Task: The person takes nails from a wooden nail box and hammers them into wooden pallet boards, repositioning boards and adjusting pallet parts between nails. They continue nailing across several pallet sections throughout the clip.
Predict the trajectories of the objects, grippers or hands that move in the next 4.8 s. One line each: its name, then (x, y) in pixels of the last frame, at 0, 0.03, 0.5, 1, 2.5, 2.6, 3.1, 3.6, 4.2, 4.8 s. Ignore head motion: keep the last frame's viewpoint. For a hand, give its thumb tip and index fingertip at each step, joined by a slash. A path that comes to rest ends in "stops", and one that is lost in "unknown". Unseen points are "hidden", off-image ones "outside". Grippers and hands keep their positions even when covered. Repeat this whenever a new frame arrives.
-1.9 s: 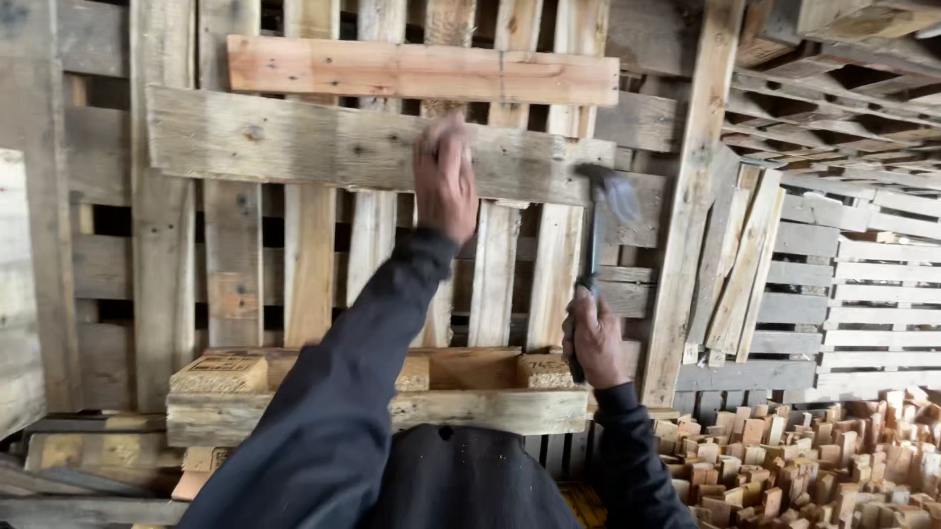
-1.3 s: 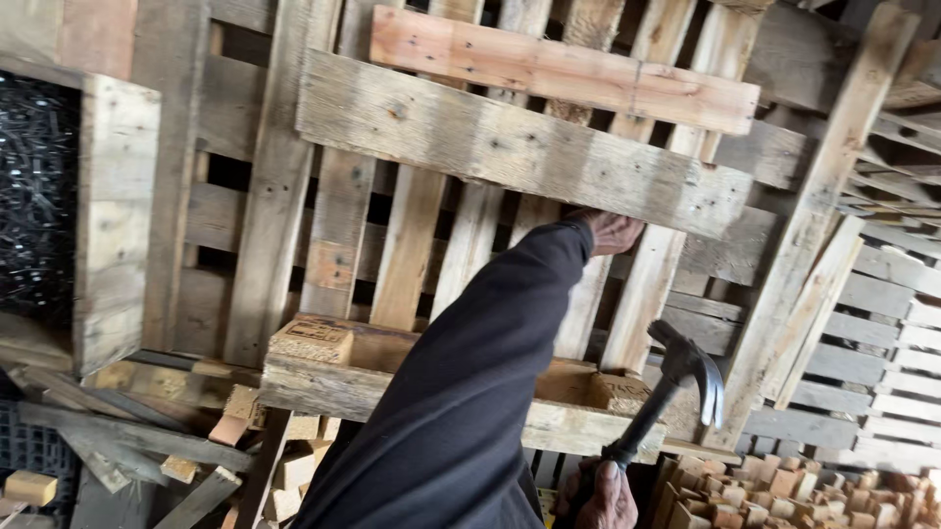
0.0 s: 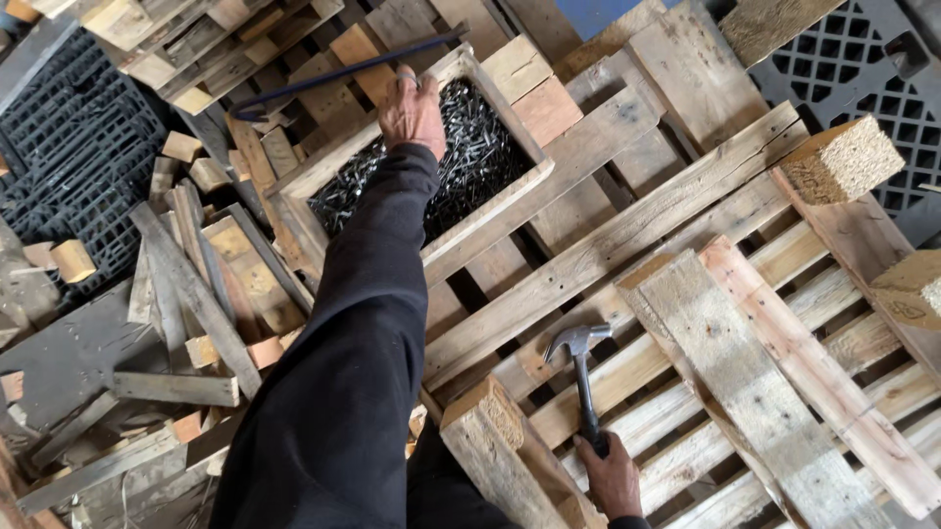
claw hammer: (584, 385) (583, 386) (579, 386) (580, 386) (586, 384) (586, 384) (583, 388) (659, 452) (666, 453) (654, 453)
handful of nails: hidden hidden hidden hidden (371, 220) (368, 226) (369, 222) (516, 331) (638, 360) (638, 344)
left hand: (429, 90)/(427, 76) (427, 85)/(426, 70) (419, 94)/(417, 57) (394, 75)/(371, 52) (352, 190)/(363, 207) (355, 193)/(360, 206) (360, 182)/(369, 196) (513, 301)/(517, 300) (652, 336)/(660, 346) (659, 317)/(659, 332)
right hand: (578, 436)/(596, 438) (577, 436)/(595, 439) (572, 438)/(590, 445) (572, 438)/(590, 447) (569, 429)/(591, 431) (572, 428)/(592, 429) (569, 431)/(594, 432) (636, 505)/(624, 483) (638, 486)/(625, 483) (630, 490)/(605, 490)

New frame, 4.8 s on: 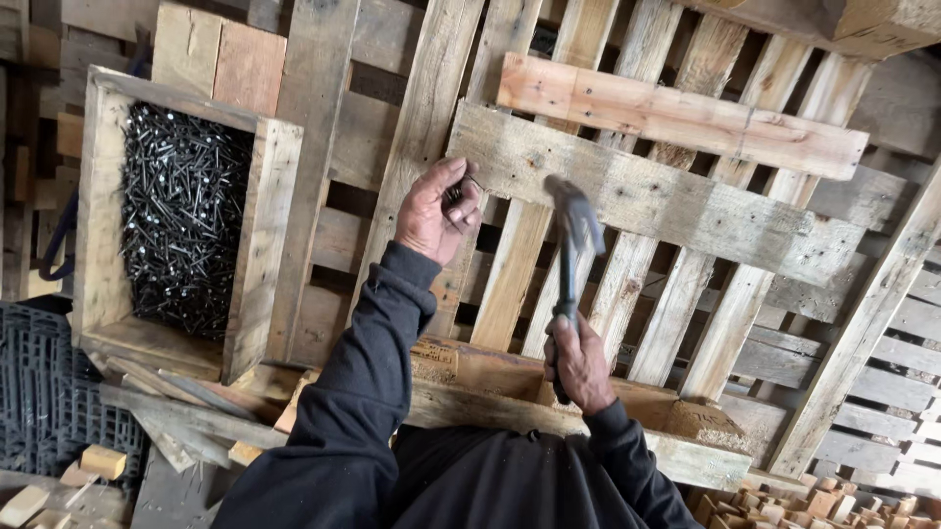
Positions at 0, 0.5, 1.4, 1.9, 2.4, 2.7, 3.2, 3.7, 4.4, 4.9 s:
claw hammer: (569, 272) (586, 276) (640, 252) (700, 198) (720, 117) (663, 135) (606, 234) (902, 323) (613, 194) (573, 201)
handful of nails: (456, 198) (459, 201) (475, 175) (442, 106) (451, 114) (452, 118) (454, 111) (425, 110) hidden hidden
left hand: (452, 159)/(470, 172) (469, 174)/(477, 171) (507, 168)/(506, 155) (458, 84)/(453, 104) (472, 89)/(474, 91) (473, 92)/(476, 103) (472, 88)/(470, 105) (421, 89)/(416, 87) (407, 78)/(390, 67) (414, 82)/(409, 88)
right hand: (562, 319)/(552, 331) (576, 322)/(566, 324) (600, 334)/(582, 313) (636, 301)/(606, 302) (707, 202)/(672, 237) (680, 204)/(650, 247) (592, 295)/(584, 316) (784, 325)/(722, 255) (614, 256)/(596, 282) (583, 281)/(579, 290)

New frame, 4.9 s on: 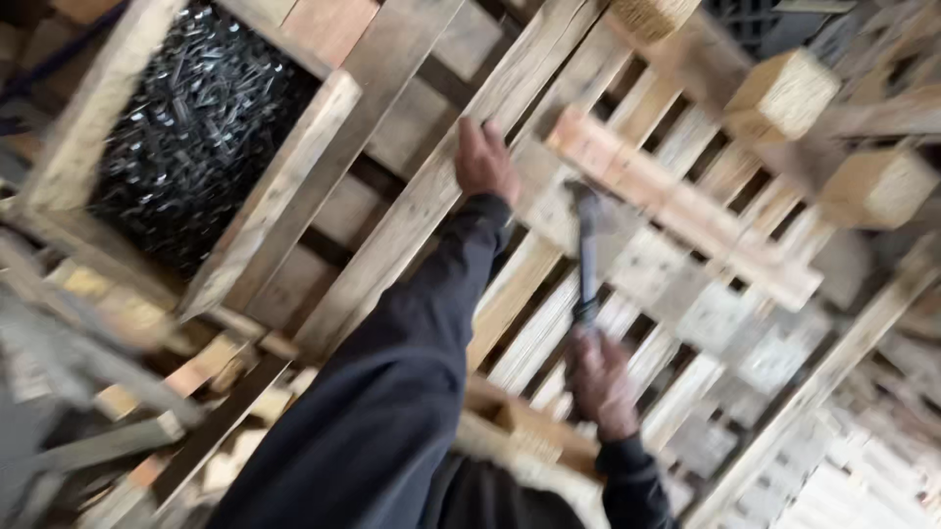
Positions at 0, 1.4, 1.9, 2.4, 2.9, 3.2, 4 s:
claw hammer: (587, 264) (586, 249) (590, 239) (583, 234) (640, 364) (660, 397) (686, 420)
handful of nails: hidden hidden hidden hidden (532, 259) (582, 325) (655, 281)
left hand: (486, 108)/(476, 111) (470, 116)/(469, 115) (464, 100)/(471, 104) (463, 107)/(447, 104) (536, 227)/(543, 235) (591, 301)/(597, 309) (670, 292)/(665, 289)
right hand: (576, 339)/(565, 346) (579, 302)/(563, 324) (597, 298)/(577, 317) (577, 304)/(570, 307) (616, 416)/(597, 423) (629, 417)/(616, 417) (665, 457)/(643, 451)

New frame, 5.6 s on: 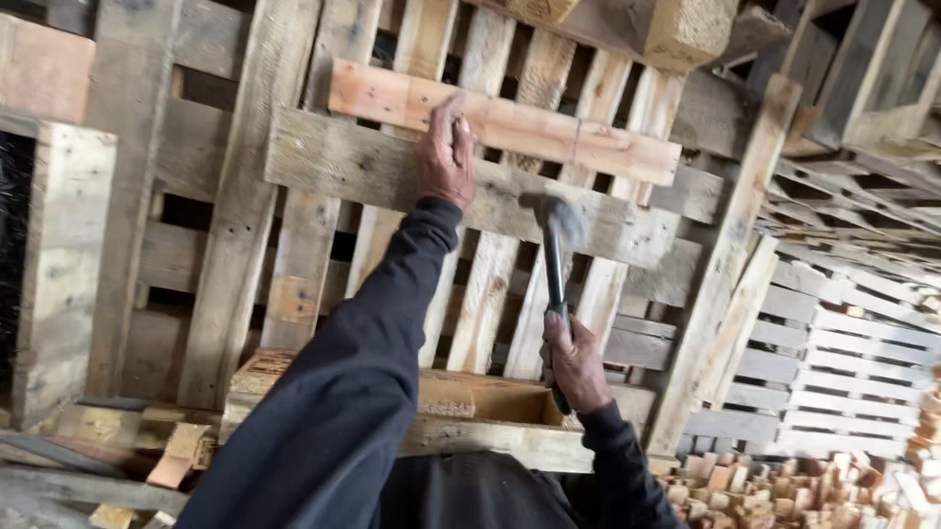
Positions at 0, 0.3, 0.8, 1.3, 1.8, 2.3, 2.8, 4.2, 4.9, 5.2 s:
claw hammer: (556, 276) (892, 380) (622, 302) (561, 278) (601, 278) (561, 275) (538, 277) (317, 311) (28, 278) (28, 278)
handful of nails: (456, 132) (457, 126) (449, 165) (463, 205) (413, 139) (408, 141) (410, 141) outside hidden hidden
left hand: (463, 110)/(464, 89) (470, 109)/(472, 112) (480, 156)/(479, 157) (484, 209)/(487, 198) (421, 123)/(416, 110) (418, 127)/(413, 118) (418, 126)/(414, 120) outside (338, 441)/(352, 453) (338, 418)/(373, 419)
right hand: (586, 307)/(569, 315) (740, 331)/(679, 311) (572, 332)/(561, 333) (543, 330)/(536, 338) (566, 324)/(556, 325) (570, 312)/(564, 321) (563, 302)/(557, 292) (331, 365)/(356, 367) (333, 313)/(334, 297) (509, 205)/(533, 197)

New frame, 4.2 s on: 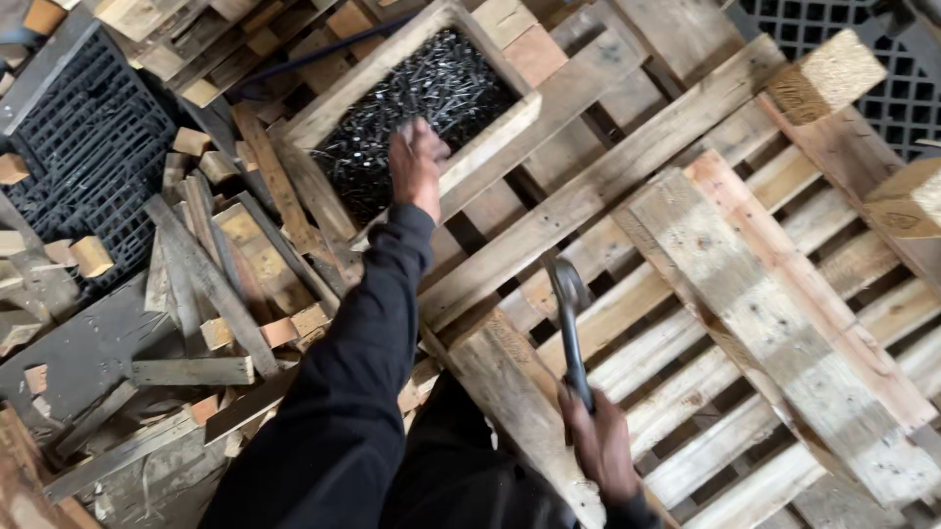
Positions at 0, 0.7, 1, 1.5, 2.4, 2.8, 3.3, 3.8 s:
claw hammer: (570, 338) (439, 201) stops
small wooden pallet with blocks: (772, 331) (772, 331) (753, 336) (730, 356) (809, 431) (780, 427) (776, 433) (766, 524)
left hand: (424, 114)/(418, 113) (495, 449)/(486, 468) (497, 429)/(512, 452) (496, 388)/(487, 365) (565, 300)/(547, 284) (546, 354)/(538, 345) (555, 311)/(544, 316) (608, 309)/(594, 306)
right hand: (564, 389)/(568, 404) (601, 352)/(604, 339) (814, 375)/(834, 383) (820, 371)/(806, 344) (825, 493)/(815, 501) (824, 495)/(819, 481) (820, 500)/(799, 504) outside

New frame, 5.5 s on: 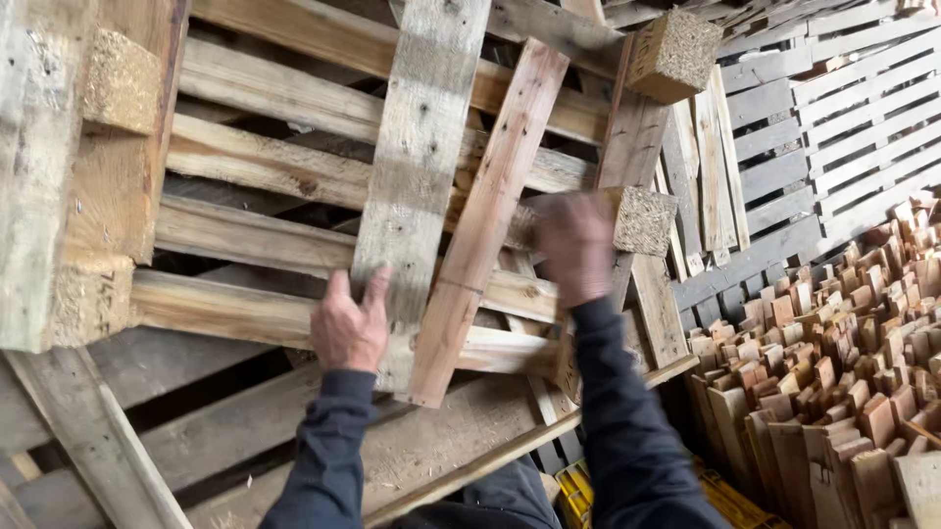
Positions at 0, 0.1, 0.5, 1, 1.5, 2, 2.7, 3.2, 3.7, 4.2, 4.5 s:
claw hammer: outside outside outside outside outside outside outside outside outside (458, 370) (417, 351)
small wooden pallet with blocks: (419, 154) (415, 160) (429, 167) (363, 142) (171, 95) (211, 146) (269, 215) stops
left hand: (393, 267)/(364, 293) (386, 255)/(363, 284) (387, 245)/(353, 266) (305, 214)/(280, 238) (156, 149)/(135, 141) (366, 297)/(322, 285) (374, 396)/(359, 387) outside outside (163, 435)/(145, 442) (154, 455)/(146, 454)
right hand: (543, 205)/(538, 196) (623, 184)/(634, 173) (647, 220)/(659, 211) (606, 238)/(597, 223) (358, 305)/(362, 304) (465, 241)/(479, 230) (516, 285)/(536, 277) (403, 319)/(405, 311) outside/(310, 512) (502, 388)/(524, 379) (464, 348)/(464, 323)

